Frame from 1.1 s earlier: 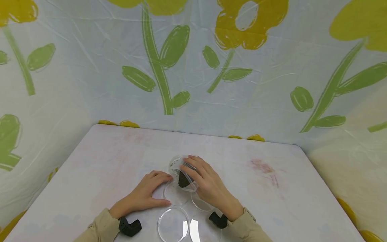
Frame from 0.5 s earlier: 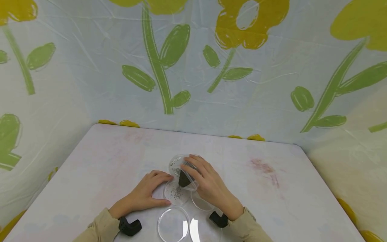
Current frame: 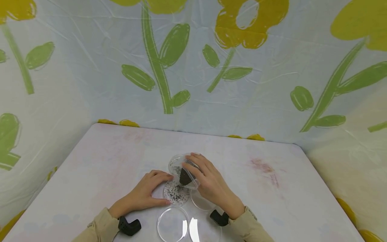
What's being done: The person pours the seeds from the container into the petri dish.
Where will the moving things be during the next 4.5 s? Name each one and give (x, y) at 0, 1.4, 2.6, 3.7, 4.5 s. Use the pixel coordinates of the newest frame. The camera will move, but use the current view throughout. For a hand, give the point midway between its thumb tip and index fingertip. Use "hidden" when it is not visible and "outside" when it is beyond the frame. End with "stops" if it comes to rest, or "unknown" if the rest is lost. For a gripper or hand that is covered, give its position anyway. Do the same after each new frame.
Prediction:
clear plastic seed container: (189, 174) (206, 158) (222, 157) stops
right hand: (200, 169) (216, 157) (233, 156) (231, 187) unknown

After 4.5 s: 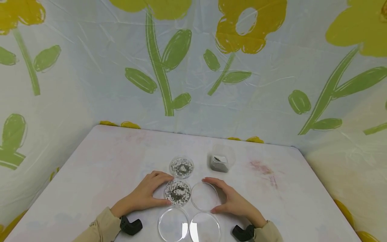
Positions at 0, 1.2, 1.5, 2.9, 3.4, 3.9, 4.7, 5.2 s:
clear petri dish lid: hidden (205, 195) (206, 193) (181, 188) (176, 189) stops
left hand: (179, 190) (179, 189) (179, 190) (177, 187) (177, 188) (176, 189) (176, 188) (167, 196)

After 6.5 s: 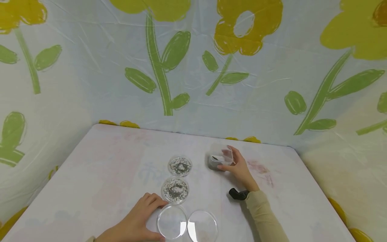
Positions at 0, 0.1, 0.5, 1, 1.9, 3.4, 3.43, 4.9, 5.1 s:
clear plastic seed container: (220, 157) (221, 155) (222, 151) (217, 152) (194, 181) (177, 201) stops
left hand: (174, 221) (174, 222) (169, 226) (168, 227) (167, 227) (169, 225) stops
right hand: (230, 156) (231, 155) (231, 149) (225, 151) (205, 179) (187, 198) stops

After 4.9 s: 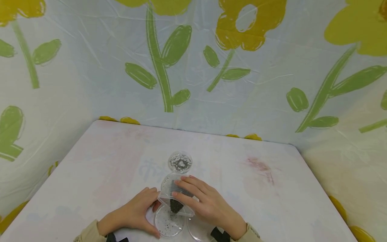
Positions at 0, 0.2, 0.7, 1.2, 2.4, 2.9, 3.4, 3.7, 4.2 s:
clear plastic seed container: (177, 198) (177, 197) (179, 196) (180, 195) (181, 193) (189, 186) (210, 164) (215, 162) (218, 164)
right hand: (187, 196) (187, 196) (190, 193) (192, 192) (195, 190) (199, 182) (218, 165) (224, 163) (228, 164)

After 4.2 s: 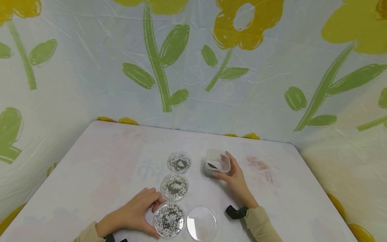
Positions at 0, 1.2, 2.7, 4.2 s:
right hand: (227, 163) (234, 186) (208, 224) (199, 215)

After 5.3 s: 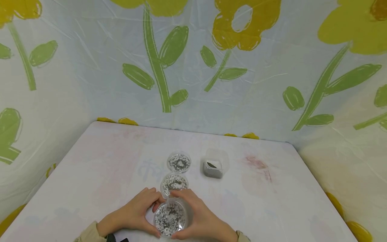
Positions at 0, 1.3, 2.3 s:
right hand: (178, 214) (172, 225) unknown

